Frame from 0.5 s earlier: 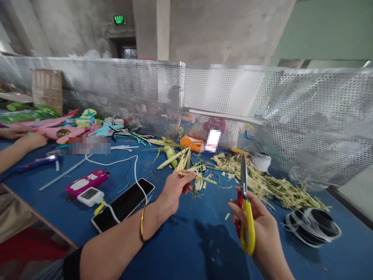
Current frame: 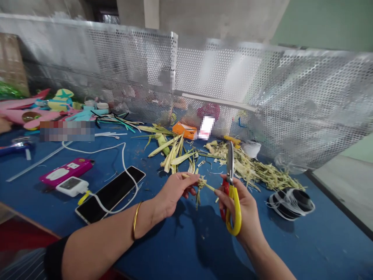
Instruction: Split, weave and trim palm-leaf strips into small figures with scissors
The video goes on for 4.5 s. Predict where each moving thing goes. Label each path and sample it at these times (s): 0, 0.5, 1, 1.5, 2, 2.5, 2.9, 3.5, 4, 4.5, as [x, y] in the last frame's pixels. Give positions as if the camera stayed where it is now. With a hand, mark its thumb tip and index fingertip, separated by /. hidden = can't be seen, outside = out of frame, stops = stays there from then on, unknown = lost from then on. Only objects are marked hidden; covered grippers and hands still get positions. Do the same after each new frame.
scissors with yellow and red handles: [231, 191] [234, 191] [231, 192] [233, 188] [212, 203] [210, 207] [209, 207] [212, 205] [222, 198] [215, 205]
small woven palm-leaf figure: [201, 184] [204, 182] [201, 184] [195, 176] [187, 160] [188, 160] [187, 160] [186, 160] stops
left hand: [200, 176]/[200, 182] [199, 176]/[197, 181] [206, 184]/[205, 182] [200, 174]/[197, 173] [186, 163]/[185, 162] [186, 164]/[185, 163] [186, 163]/[185, 162] [187, 161]/[184, 160] [185, 158]/[183, 156] [181, 157]/[181, 157]
right hand: [215, 191]/[222, 178] [218, 190]/[225, 177] [215, 191]/[221, 178] [219, 189]/[225, 176] [203, 205]/[198, 200] [199, 207]/[196, 203] [199, 207]/[197, 207] [202, 202]/[198, 196] [210, 199]/[210, 185] [202, 207]/[204, 193]

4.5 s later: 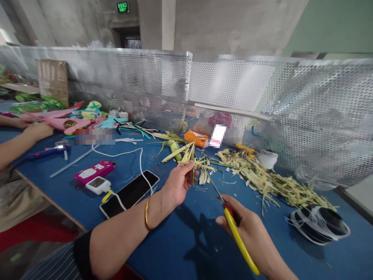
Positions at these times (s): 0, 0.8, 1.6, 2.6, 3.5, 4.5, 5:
scissors with yellow and red handles: [228, 214] [229, 215] [230, 212] [229, 214] [230, 211] [235, 219] [235, 219]
small woven palm-leaf figure: [197, 165] [200, 167] [200, 167] [204, 183] [210, 178] [228, 201] [227, 204]
left hand: [194, 162]/[195, 162] [199, 166]/[199, 166] [199, 164]/[199, 166] [207, 180]/[211, 184] [210, 179]/[209, 176] [230, 205]/[227, 207] [225, 193]/[227, 207]
right hand: [215, 214]/[217, 201] [219, 211]/[219, 199] [221, 210]/[221, 199] [222, 215]/[221, 200] [234, 212]/[237, 211] [230, 197]/[230, 204] [232, 198]/[234, 209]

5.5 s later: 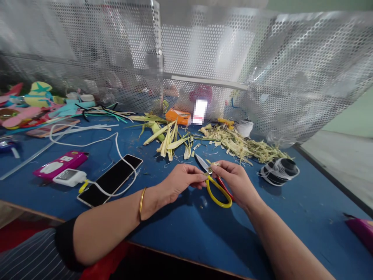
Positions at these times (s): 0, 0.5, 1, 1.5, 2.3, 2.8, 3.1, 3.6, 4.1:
scissors with yellow and red handles: [214, 183] [214, 183] [214, 183] [212, 182] [224, 173] [220, 171] [221, 174] [225, 186] [225, 186]
small woven palm-leaf figure: [209, 173] [204, 170] [196, 163] [190, 158] [188, 140] stops
wide tapered pale leaf: [177, 143] [177, 143] [177, 143] [177, 143] [182, 141] [181, 136] [206, 151] [219, 168] [211, 154]
left hand: [208, 178]/[206, 181] [201, 164]/[199, 170] [200, 173]/[200, 174] [190, 164]/[192, 160] [177, 144]/[180, 146] [177, 142]/[178, 146] [201, 154]/[200, 160] [217, 166]/[215, 176] [210, 161]/[205, 167]
right hand: [211, 165]/[214, 175] [217, 160]/[223, 170] [215, 169]/[217, 169] [219, 188]/[214, 178] [222, 169]/[224, 168] [218, 171]/[223, 170] [218, 157]/[217, 161] [222, 158]/[225, 166] [207, 170]/[212, 170]

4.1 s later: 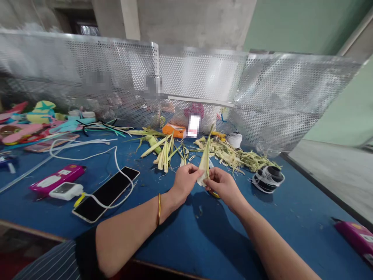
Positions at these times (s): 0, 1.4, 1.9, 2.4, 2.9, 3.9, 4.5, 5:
scissors with yellow and red handles: [214, 191] [214, 191] [214, 191] [214, 191] [216, 178] [199, 187] stops
wide tapered pale leaf: [205, 163] [200, 164] [204, 169] [202, 168] [196, 162] [188, 154] [187, 154] [186, 159]
left hand: [204, 170]/[200, 175] [202, 170]/[200, 176] [206, 168]/[203, 179] [202, 170]/[198, 179] [195, 163]/[193, 170] [191, 155]/[188, 163] [189, 157]/[187, 164] [190, 161]/[186, 168]
right hand: [202, 178]/[206, 178] [203, 173]/[205, 170] [216, 168]/[215, 173] [215, 172]/[215, 170] [221, 182]/[218, 172] [200, 183]/[201, 172] [199, 183]/[200, 182] [198, 184]/[199, 179]

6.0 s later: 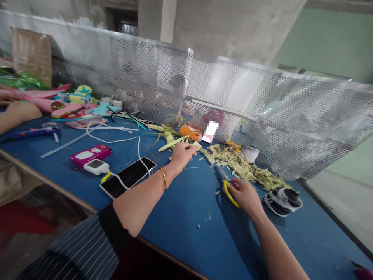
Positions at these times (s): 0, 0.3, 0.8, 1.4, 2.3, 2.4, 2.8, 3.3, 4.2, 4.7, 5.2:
scissors with yellow and red handles: [227, 187] [231, 195] [259, 195] [262, 202] [219, 183] [237, 183] [239, 193] [259, 209] [261, 199] stops
wide tapered pale leaf: [196, 146] [196, 146] [198, 148] [199, 148] [195, 144] [196, 144] [200, 148] [203, 152] [213, 175] [211, 161] [218, 167]
left hand: [197, 147]/[196, 154] [197, 148]/[197, 153] [199, 149]/[198, 155] [201, 148]/[200, 154] [198, 144]/[197, 152] [198, 144]/[196, 152] [202, 150]/[200, 156] [204, 153]/[202, 160] [212, 170]/[214, 165] [218, 173]/[215, 175] [213, 176]/[211, 179]
right hand: [227, 187]/[228, 182] [229, 194]/[223, 187] [249, 189]/[243, 183] [257, 197]/[252, 193] [220, 184]/[217, 180] [234, 182]/[232, 178] [238, 196]/[235, 190] [262, 208]/[260, 202] [219, 177]/[216, 180] [218, 173]/[217, 178] [219, 175]/[217, 177]

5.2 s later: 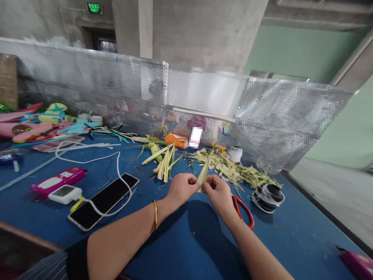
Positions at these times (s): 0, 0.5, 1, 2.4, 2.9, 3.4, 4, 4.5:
right hand: [205, 182]/[204, 184] [207, 186]/[206, 184] [204, 187]/[205, 187] [201, 184]/[201, 186] [201, 183]/[203, 188] [203, 177]/[205, 186] [198, 187]/[203, 194] [203, 186]/[207, 191]

